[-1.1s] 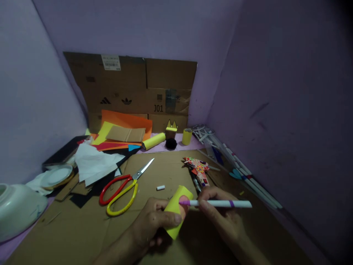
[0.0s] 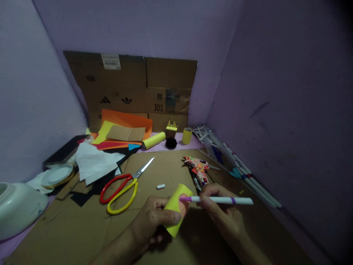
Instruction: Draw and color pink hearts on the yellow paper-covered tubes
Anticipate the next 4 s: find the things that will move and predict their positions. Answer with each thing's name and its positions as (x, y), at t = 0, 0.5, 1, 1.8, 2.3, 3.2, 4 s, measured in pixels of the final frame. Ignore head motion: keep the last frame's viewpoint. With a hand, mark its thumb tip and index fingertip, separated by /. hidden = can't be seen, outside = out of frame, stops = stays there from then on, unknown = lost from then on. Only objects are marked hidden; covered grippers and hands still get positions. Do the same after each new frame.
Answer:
yellow paper tube with pink heart: (178, 210) (177, 208) (175, 204) (175, 205) (175, 202) (169, 198) (170, 199)
white marker with pink tip: (218, 199) (216, 204) (217, 201) (211, 203) (216, 200) (203, 193) (203, 195)
left hand: (181, 214)/(178, 222) (180, 209)/(179, 220) (180, 214)/(179, 218) (181, 217)/(179, 222) (180, 213)/(180, 216) (179, 206)/(174, 201) (179, 208)/(176, 202)
right hand: (201, 195)/(201, 204) (198, 201)/(200, 209) (200, 197)/(201, 205) (195, 200)/(196, 208) (198, 196)/(199, 203) (189, 192)/(189, 193) (188, 194)/(188, 197)

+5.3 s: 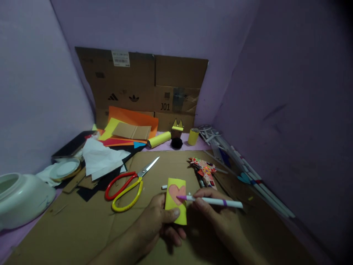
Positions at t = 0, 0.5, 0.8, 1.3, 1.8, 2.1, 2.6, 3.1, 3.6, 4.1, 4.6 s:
white marker with pink tip: (210, 201) (215, 203) (212, 205) (212, 206) (217, 194) (220, 200) (218, 195) (216, 194) (215, 195) (213, 195) (210, 202)
right hand: (195, 199)/(194, 202) (200, 199)/(199, 204) (197, 202)/(196, 208) (197, 203)/(196, 209) (203, 189)/(198, 183) (205, 196)/(200, 193) (205, 190)/(201, 189) (202, 191)/(200, 190) (204, 192)/(200, 193) (202, 192)/(198, 192) (198, 200)/(194, 201)

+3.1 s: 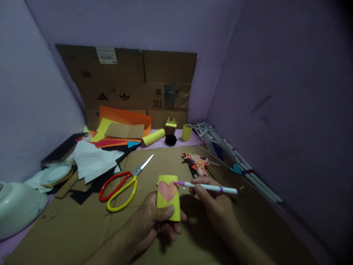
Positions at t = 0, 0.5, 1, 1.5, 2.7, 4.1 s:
white marker with pink tip: (206, 187) (205, 188) (204, 188) (201, 195) (207, 189) (209, 188)
right hand: (193, 184)/(192, 184) (195, 186)/(192, 187) (193, 186)/(190, 186) (189, 194)/(186, 195) (193, 187)/(191, 187) (197, 185)/(194, 183)

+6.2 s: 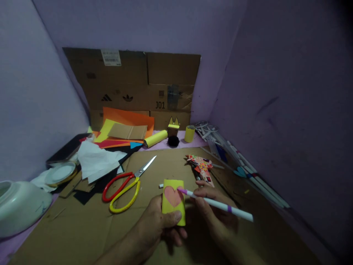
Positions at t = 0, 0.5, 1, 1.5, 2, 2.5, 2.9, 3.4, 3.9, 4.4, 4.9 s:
yellow paper tube with pink heart: (174, 202) (172, 201) (181, 214) (179, 209) (177, 205) stops
white marker with pink tip: (214, 203) (221, 200) (199, 190) (202, 194) (230, 195) (220, 204) (218, 204) (217, 203) (219, 203) stops
left hand: (187, 211)/(183, 205) (184, 211)/(180, 204) (185, 227)/(191, 220) (191, 220)/(186, 210) (187, 211)/(181, 214) (188, 213)/(184, 214) stops
right hand: (197, 198)/(194, 199) (204, 193)/(201, 190) (195, 201)/(187, 188) (191, 201)/(191, 189) (222, 182)/(205, 186) (201, 193)/(197, 201) (198, 194)/(195, 202) (199, 193)/(196, 203) (199, 193)/(197, 202) (199, 193)/(197, 203) (199, 194)/(198, 207)

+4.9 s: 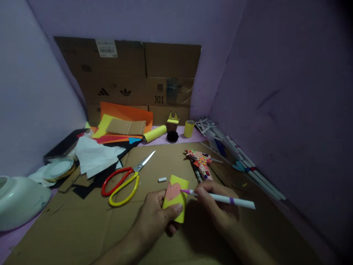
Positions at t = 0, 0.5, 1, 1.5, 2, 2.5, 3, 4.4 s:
white marker with pink tip: (218, 197) (216, 200) (213, 202) (210, 204) (215, 199) (216, 198) (215, 199) (221, 192)
right hand: (198, 188)/(197, 200) (196, 191)/(196, 204) (194, 193)/(193, 206) (190, 196)/(190, 209) (196, 189)/(196, 204) (198, 188)/(194, 196) (197, 189)/(194, 198) (206, 180)/(198, 176)

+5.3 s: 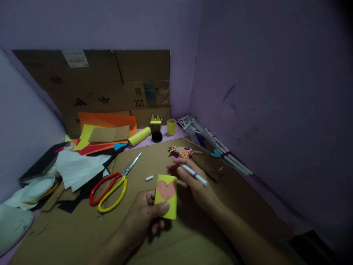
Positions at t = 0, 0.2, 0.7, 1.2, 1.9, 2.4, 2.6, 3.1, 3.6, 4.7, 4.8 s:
yellow paper tube with pink heart: (166, 197) (160, 190) (161, 192) (163, 193) (163, 193) (163, 193) (163, 193) (163, 193) (160, 191) stops
white marker with pink tip: (191, 172) (202, 172) (192, 175) (188, 180) (189, 180) (189, 182) (189, 182) (189, 181) (195, 177) (189, 182) (192, 178)
left hand: (172, 204)/(169, 208) (168, 196)/(164, 201) (168, 197)/(166, 200) (168, 198)/(167, 202) (168, 198)/(167, 201) (168, 198)/(166, 202) (168, 199)/(167, 202) (168, 198)/(166, 202) (167, 195)/(164, 200) stops
right hand: (179, 169)/(176, 165) (197, 161)/(180, 163) (178, 178)/(178, 179) (174, 180)/(171, 180) (176, 181)/(173, 184) (176, 182)/(172, 183) (175, 183)/(172, 186) (176, 183)/(174, 186) (180, 178)/(179, 184) (177, 181)/(175, 185) (178, 180)/(176, 183)

